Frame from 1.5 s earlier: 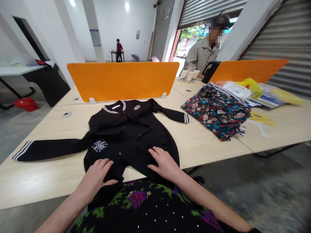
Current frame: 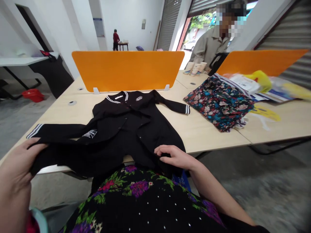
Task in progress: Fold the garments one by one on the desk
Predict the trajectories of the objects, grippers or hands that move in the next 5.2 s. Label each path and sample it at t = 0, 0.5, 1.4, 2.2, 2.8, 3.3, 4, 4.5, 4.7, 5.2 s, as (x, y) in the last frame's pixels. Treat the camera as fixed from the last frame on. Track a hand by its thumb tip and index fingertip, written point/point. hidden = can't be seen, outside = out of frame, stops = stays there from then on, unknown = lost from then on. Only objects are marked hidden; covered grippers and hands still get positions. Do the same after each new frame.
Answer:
right hand: (161, 158)/(160, 159) (158, 148)/(153, 147) (186, 148)/(187, 150) unknown

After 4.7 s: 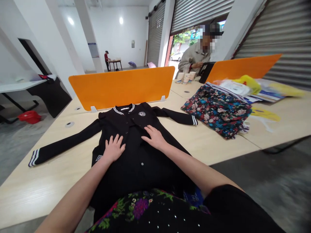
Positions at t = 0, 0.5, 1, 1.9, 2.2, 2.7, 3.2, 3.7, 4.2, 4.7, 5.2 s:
black button-up jacket with white striped trim: (133, 149) (133, 149) (135, 151) (134, 153) (136, 154) (136, 155) (136, 153) (135, 146) stops
left hand: (124, 145)/(122, 137) (105, 141)/(103, 140) (98, 149)/(97, 151) (120, 151)/(122, 155) (134, 162)/(133, 166) (132, 165)/(136, 155) (140, 158)/(143, 158) (142, 158)/(142, 159) (143, 158)/(141, 161) (124, 143)/(122, 138) (127, 126)/(125, 126)
right hand: (143, 135)/(145, 127) (170, 137)/(170, 137) (175, 139)/(176, 143) (148, 154)/(147, 157) (146, 166)/(146, 167) (144, 175)/(144, 175) (135, 132)/(136, 131) (131, 127)/(131, 127) (125, 122)/(125, 119) (132, 125)/(129, 122) (130, 125)/(128, 121)

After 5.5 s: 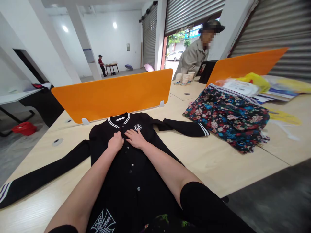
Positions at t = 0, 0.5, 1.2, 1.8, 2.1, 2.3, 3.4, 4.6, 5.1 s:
black button-up jacket with white striped trim: (132, 167) (132, 167) (131, 166) (135, 180) (136, 179) (135, 178) (137, 190) (136, 180) (137, 181)
left hand: (123, 138)/(121, 137) (120, 132)/(120, 132) (127, 155)/(127, 148) (124, 180)/(127, 180) (132, 181)/(131, 184) (135, 187)/(136, 175) outside/(141, 231) (131, 159)/(131, 149) unknown
right hand: (126, 139)/(124, 134) (126, 139)/(124, 134) (126, 137)/(126, 131) (133, 164)/(130, 153) (132, 164)/(130, 154) (134, 162)/(131, 153) outside (198, 185)/(199, 181) (216, 195)/(214, 201)

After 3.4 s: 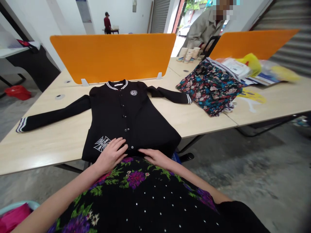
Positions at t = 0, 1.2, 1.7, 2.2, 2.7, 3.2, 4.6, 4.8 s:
black button-up jacket with white striped trim: (127, 128) (127, 128) (128, 129) (129, 128) (129, 130) (130, 133) (129, 134) (129, 135)
left hand: (125, 153)/(127, 147) (124, 114)/(125, 108) unknown
right hand: (145, 158)/(138, 152) (171, 130)/(173, 129) (180, 134)/(178, 139) (176, 132)/(174, 131) (140, 131)/(137, 121) (160, 96)/(162, 90) (201, 91)/(200, 91) (203, 97)/(203, 98)

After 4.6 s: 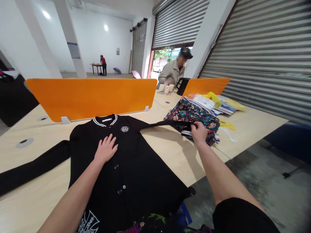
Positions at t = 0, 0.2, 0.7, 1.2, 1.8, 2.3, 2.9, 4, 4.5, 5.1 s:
right hand: (190, 127)/(188, 126) (193, 132)/(192, 132) (188, 138)/(189, 138) (119, 108)/(123, 109) (133, 130)/(130, 128) (136, 130)/(132, 128) (138, 129)/(135, 129) (101, 155)/(98, 148) (102, 154)/(98, 148) (116, 131)/(112, 130)

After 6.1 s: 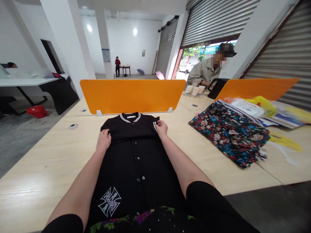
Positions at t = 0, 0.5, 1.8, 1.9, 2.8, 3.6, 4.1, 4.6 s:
left hand: (109, 134)/(110, 129) (119, 138)/(120, 132) (143, 181)/(138, 180) (136, 175)/(135, 178) (148, 186)/(144, 175) (105, 225)/(116, 211) (104, 224)/(104, 207) (101, 226)/(99, 212)
right hand: (155, 124)/(155, 122) (144, 137)/(143, 131) (149, 180)/(142, 175) (149, 181)/(142, 176) (137, 158)/(134, 149) (174, 180)/(168, 169) (193, 215)/(188, 197) (192, 217)/(183, 193)

